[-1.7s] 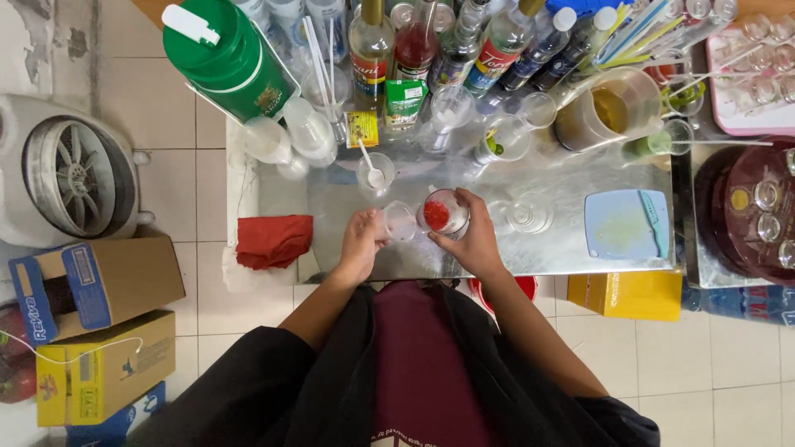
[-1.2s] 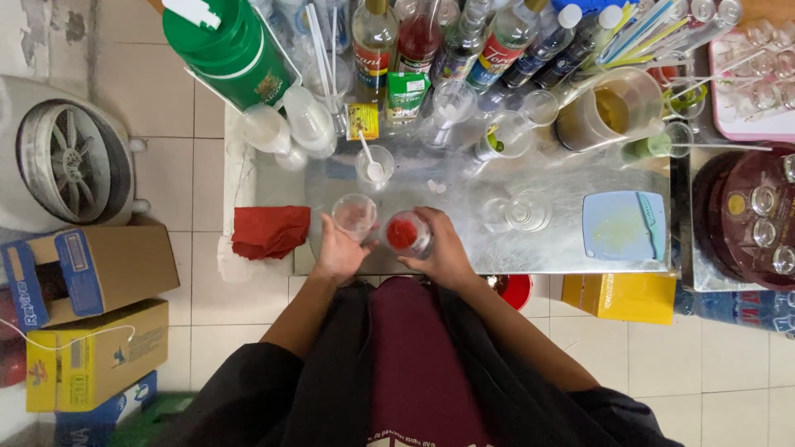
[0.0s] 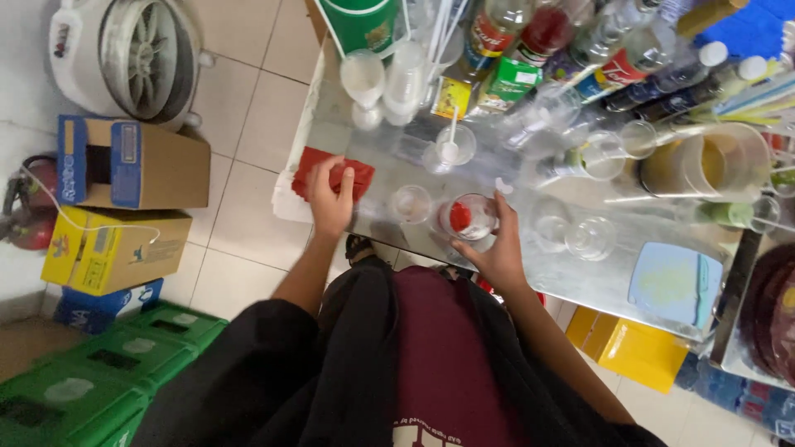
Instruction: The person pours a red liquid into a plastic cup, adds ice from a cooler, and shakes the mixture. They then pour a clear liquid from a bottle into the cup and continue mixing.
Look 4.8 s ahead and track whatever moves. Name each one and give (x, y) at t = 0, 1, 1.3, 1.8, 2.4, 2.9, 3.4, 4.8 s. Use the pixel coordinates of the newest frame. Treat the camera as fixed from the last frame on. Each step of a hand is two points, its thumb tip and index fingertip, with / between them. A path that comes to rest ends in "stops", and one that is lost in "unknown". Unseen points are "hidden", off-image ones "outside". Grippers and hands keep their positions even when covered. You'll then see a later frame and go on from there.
red cloth: (333, 176) (331, 136) (387, 136) (564, 225) (490, 178) (497, 246) (569, 312) (609, 323)
clear shaker cup with red contents: (468, 217) (471, 218) (471, 218) (471, 218) (466, 216) (470, 216) (494, 216) (537, 204)
left hand: (351, 169)/(343, 158) (326, 149)/(317, 135) (390, 160)/(380, 132) (508, 256)/(532, 193) (464, 244)/(476, 192) (471, 241)/(486, 194) (502, 241)/(525, 195) (560, 238)/(579, 194)
right hand: (453, 245)/(498, 194) (539, 244)/(557, 220) (548, 240)/(555, 221) (555, 223)/(569, 218) (486, 189)/(482, 182) (492, 259)/(489, 250) (561, 323)/(558, 321) (622, 338)/(628, 327)

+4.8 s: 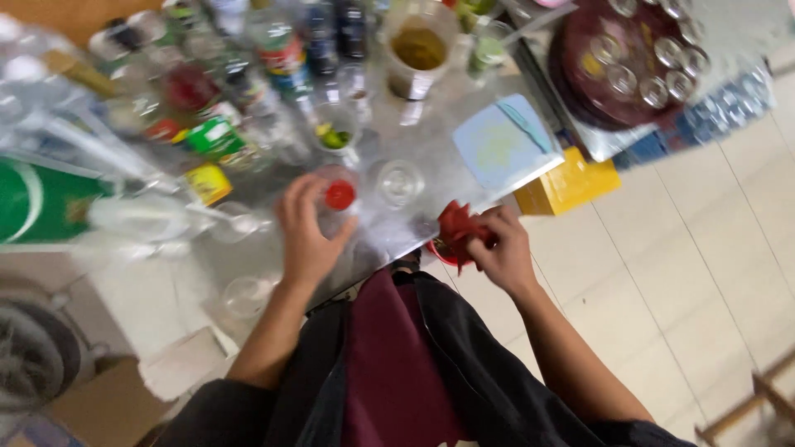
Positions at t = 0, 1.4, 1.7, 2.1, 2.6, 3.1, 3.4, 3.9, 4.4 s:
red cloth: (462, 231) (169, 317) (171, 311) (168, 319) stops
clear plastic cup: (246, 299) (246, 299) (246, 299) (246, 299) (272, 283) (302, 227) (311, 198) (325, 189) (331, 185)
clear shaker lid: (399, 184) (399, 184) (399, 184) (399, 184) (399, 184) (405, 181) (406, 181) (407, 177) (415, 186)
left hand: (353, 220)/(322, 184) (137, 358)/(127, 330) (193, 338)/(187, 319) (172, 326)/(150, 306) (287, 294)/(254, 271) (320, 234)/(278, 208) (323, 216)/(291, 172) (321, 209)/(324, 171) (339, 208)/(327, 164)
right hand: (474, 237)/(470, 226) (178, 321)/(165, 297) (151, 322)/(125, 305) (334, 191)/(331, 180) (403, 198)/(413, 159) (408, 209)/(415, 143) (399, 205)/(415, 149) (392, 202)/(424, 151) (395, 202)/(437, 165)

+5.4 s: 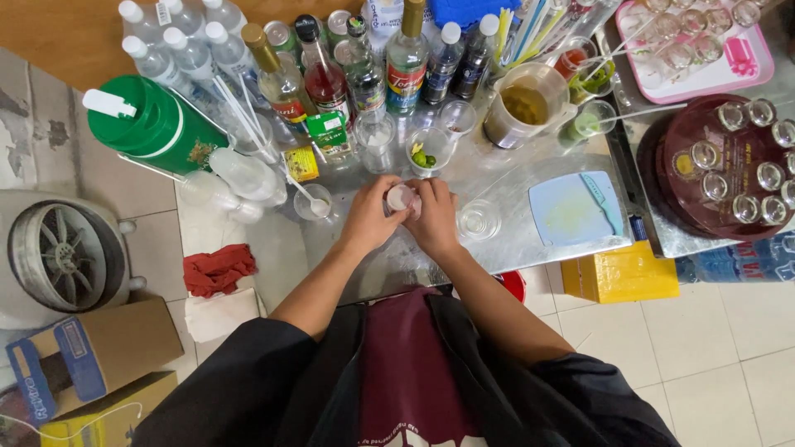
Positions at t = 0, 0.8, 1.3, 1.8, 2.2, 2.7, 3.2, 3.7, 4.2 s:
clear plastic cup: (401, 200) (404, 198) (407, 204) (402, 209) (404, 207) (409, 202) (415, 197) stops
left hand: (407, 211)/(400, 181) (409, 210)/(402, 183) (410, 219)/(402, 190) (404, 208)/(399, 181) (406, 220)/(398, 193) (395, 204)/(389, 178) (398, 224)/(395, 192) (398, 228)/(388, 185) (411, 224)/(400, 192)
right hand: (405, 215)/(409, 185) (397, 213)/(413, 173) (397, 210)/(406, 183) (395, 210)/(398, 191) (393, 212)/(399, 195) (393, 205)/(400, 188) (392, 199)/(408, 178) (399, 187)/(412, 169) (400, 175)/(401, 157)

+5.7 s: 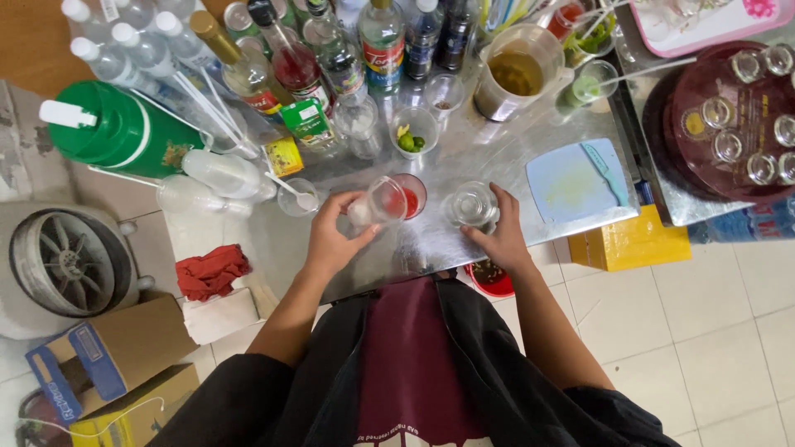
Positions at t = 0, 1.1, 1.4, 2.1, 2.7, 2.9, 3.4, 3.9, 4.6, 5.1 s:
clear plastic cup: (378, 204) (356, 231) (325, 239) (314, 240) stops
clear shaker cup with red contents: (405, 196) (405, 196) (405, 196) (405, 196) (403, 196) (405, 202) (403, 203) (405, 205) (413, 195) (365, 149)
clear shaker lid: (471, 207) (469, 203) (451, 197) (401, 191) (403, 187) (403, 192) (405, 188) (404, 191) (480, 152) (459, 127)
left hand: (378, 227)/(359, 192) (365, 246)/(347, 222) (336, 253)/(314, 233) (282, 270)/(265, 246) (416, 225)/(380, 172) (428, 219)/(398, 168) (432, 214)/(407, 164) (432, 216)/(405, 163) (412, 231)/(377, 171) (397, 226)/(305, 186)
right hand: (462, 227)/(493, 184) (450, 224)/(491, 182) (433, 225)/(466, 164) (415, 220)/(393, 170) (394, 202)/(407, 169) (399, 206)/(403, 173) (393, 192)/(410, 175) (391, 215)/(405, 176) (461, 160)/(515, 120) (409, 140)/(497, 114)

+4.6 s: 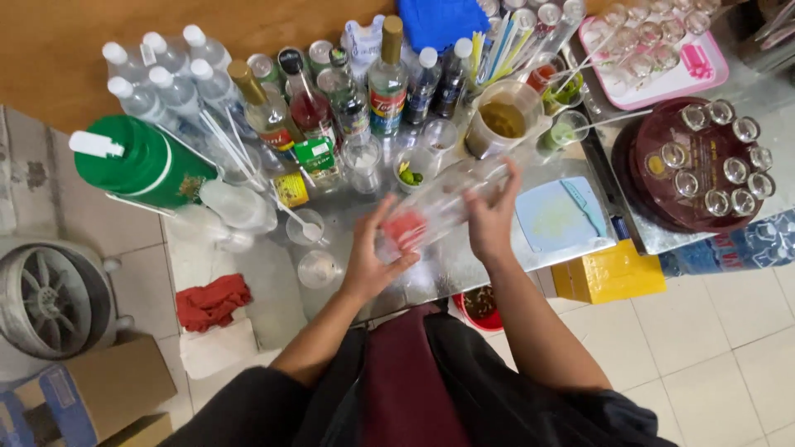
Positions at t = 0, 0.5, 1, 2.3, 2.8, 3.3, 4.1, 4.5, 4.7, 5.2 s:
clear shaker cup with red contents: (416, 222) (378, 179) (390, 171) (417, 127) (462, 104) (487, 96) (437, 112) (387, 138) (375, 145) (361, 148)
clear shaker lid: (479, 181) (464, 158) (473, 149) (497, 82) (557, 73) (577, 67) (521, 88) (433, 135) (422, 143) (422, 159)
left hand: (418, 254)/(386, 199) (410, 245)/(329, 208) (407, 245)/(340, 185) (361, 251)/(336, 208) (412, 223)/(383, 185) (447, 216)/(418, 185) (390, 218)/(367, 186) (310, 243)/(290, 208) (280, 253)/(266, 218) (251, 260)/(224, 221)
right hand: (462, 190)/(506, 156) (419, 170)/(492, 150) (470, 154)/(537, 133) (471, 85)/(518, 55) (531, 72)/(575, 50) (560, 73)/(600, 40) (494, 85)/(520, 68) (428, 118)/(428, 100) (415, 130)/(422, 116) (390, 143)/(420, 145)

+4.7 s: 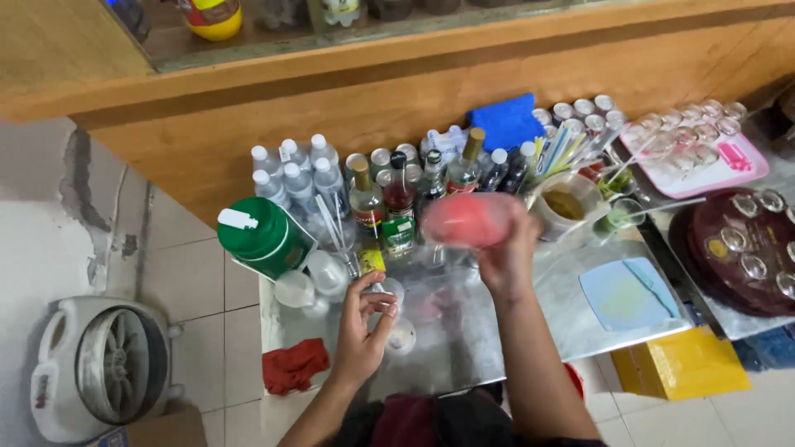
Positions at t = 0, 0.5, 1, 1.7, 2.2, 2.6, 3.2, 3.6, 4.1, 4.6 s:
clear shaker cup with red contents: (462, 221) (448, 224) (446, 220) (491, 205) (510, 216) (467, 261) (466, 244) (443, 301) (428, 282) (475, 266)
clear shaker lid: (512, 219) (514, 231) (508, 201) (544, 198) (569, 206) (521, 228) (528, 236) (479, 252) (488, 264) (533, 260)
left hand: (392, 308)/(380, 278) (367, 314)/(345, 279) (377, 281)/(329, 252) (449, 292)/(404, 270) (430, 284)/(403, 263) (420, 304)/(413, 279) (391, 340)/(398, 335) (360, 325)/(365, 313) (363, 335)/(367, 323) (363, 340)/(365, 328)
right hand: (509, 208)/(509, 198) (489, 218)/(509, 220) (493, 202)/(518, 199) (542, 192)/(546, 180) (539, 207)/(562, 197) (504, 231)/(534, 207) (509, 232)/(537, 234) (470, 261)/(499, 240) (467, 265)/(504, 255) (506, 258)/(541, 254)

